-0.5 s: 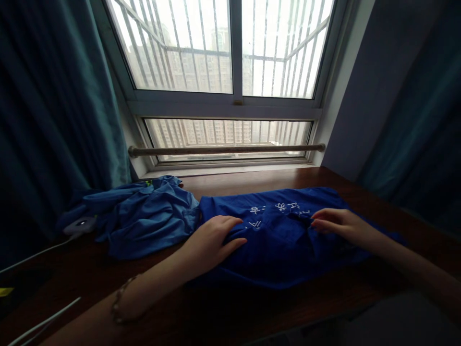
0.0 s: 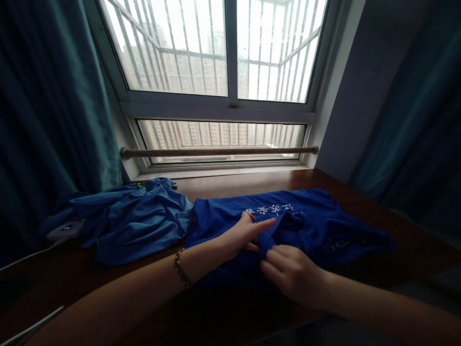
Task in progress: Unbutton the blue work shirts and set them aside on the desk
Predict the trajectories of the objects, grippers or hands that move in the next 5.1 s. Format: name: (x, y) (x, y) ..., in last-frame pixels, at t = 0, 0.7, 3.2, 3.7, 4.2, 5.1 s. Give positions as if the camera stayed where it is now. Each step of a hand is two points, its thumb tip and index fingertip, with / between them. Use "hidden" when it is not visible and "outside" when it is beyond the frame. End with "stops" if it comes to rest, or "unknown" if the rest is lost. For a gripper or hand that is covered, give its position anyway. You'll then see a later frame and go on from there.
dark blue work shirt with white logo and neon stripe: (277, 236) (279, 239) (284, 255) (283, 251) (284, 246) (309, 235)
left hand: (274, 223)/(263, 220) (276, 241)/(269, 237) (223, 338)/(240, 323) (253, 285)/(254, 291) (275, 267)/(281, 240) (251, 232)/(256, 211)
right hand: (271, 266)/(268, 271) (299, 225)/(302, 220) unknown

